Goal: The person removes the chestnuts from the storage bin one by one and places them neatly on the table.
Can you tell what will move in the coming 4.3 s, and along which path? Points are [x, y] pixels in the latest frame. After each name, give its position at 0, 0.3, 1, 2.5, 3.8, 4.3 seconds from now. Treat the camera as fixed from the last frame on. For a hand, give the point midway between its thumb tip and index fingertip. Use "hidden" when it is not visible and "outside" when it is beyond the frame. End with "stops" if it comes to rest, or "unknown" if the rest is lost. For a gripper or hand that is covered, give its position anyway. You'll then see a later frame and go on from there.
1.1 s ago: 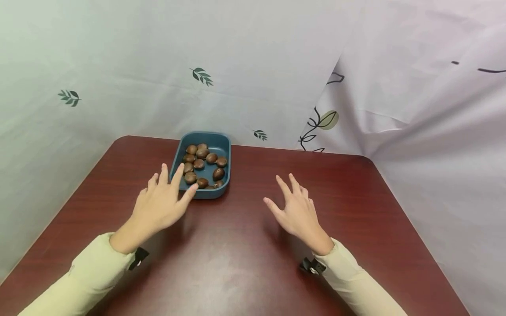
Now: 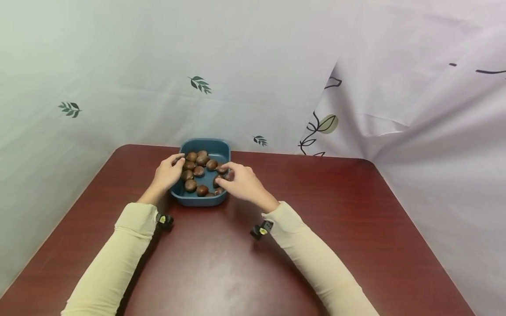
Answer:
brown chestnut: [202, 190] [202, 190] [200, 190] [246, 167] hidden [247, 174]
right hand: [213, 174] [197, 178] [190, 190] [239, 168] [211, 161] [181, 181]

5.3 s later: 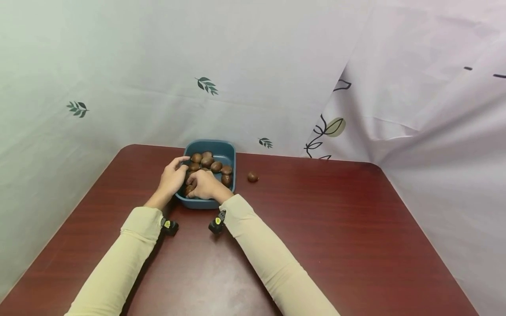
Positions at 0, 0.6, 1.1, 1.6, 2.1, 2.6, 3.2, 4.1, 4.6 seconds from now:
brown chestnut: [191, 188] [215, 170] [242, 165] [262, 169] [265, 175] stops
right hand: [180, 191] [208, 172] [236, 166] [257, 170] [261, 176] [260, 173] [227, 169] [199, 189] [198, 200]

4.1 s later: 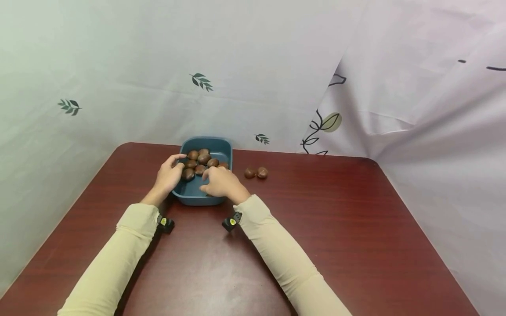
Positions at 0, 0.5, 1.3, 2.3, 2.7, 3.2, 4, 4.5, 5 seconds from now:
brown chestnut: hidden hidden hidden [236, 166] [263, 165] [276, 176] stops
right hand: [195, 186] [194, 198] [190, 194] [228, 169] [257, 166] [272, 174] [267, 165] [216, 166] [187, 181]

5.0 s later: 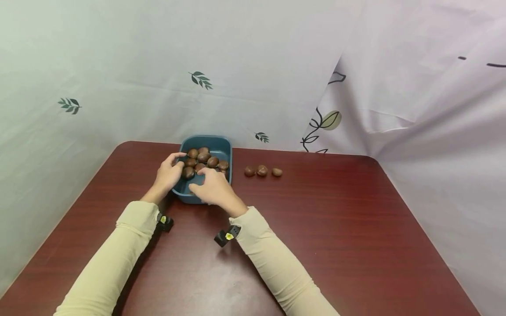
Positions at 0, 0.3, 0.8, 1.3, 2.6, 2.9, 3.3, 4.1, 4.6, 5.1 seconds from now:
brown chestnut: hidden hidden hidden hidden [184, 190] [184, 187] [213, 167] [272, 162] [289, 170] [287, 175]
right hand: [187, 180] [183, 187] [182, 183] [186, 182] [174, 190] [176, 185] [206, 167] [269, 161] [286, 169] [285, 173]

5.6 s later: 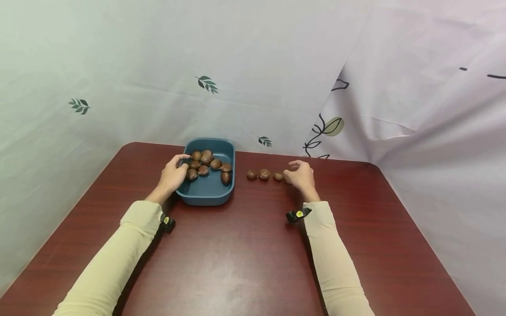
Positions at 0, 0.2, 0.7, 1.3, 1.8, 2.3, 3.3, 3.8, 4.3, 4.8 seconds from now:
dark oval chestnut: [225, 178] [225, 178] [225, 178] hidden hidden hidden [200, 177] [224, 167] [247, 172] [250, 181]
right hand: [283, 168] [268, 163] [225, 162] [202, 171] [202, 171] [195, 178] [190, 179] [215, 168] [240, 173] [243, 181]

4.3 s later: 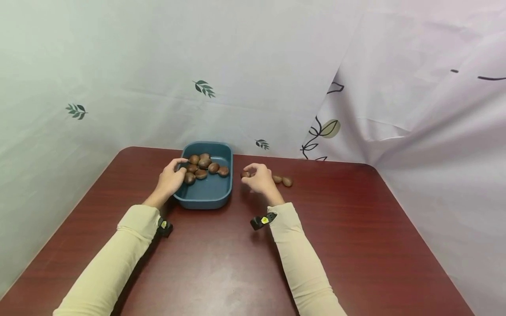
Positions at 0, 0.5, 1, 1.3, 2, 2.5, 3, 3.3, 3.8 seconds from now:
dark oval chestnut: [245, 175] [248, 183] [248, 186] stops
brown chestnut: [223, 171] [223, 171] [223, 171] [223, 171] hidden hidden hidden hidden [210, 169]
right hand: [238, 175] [241, 184] [243, 185] [239, 175] [202, 167] [202, 167] [205, 171] [205, 175] [202, 179]

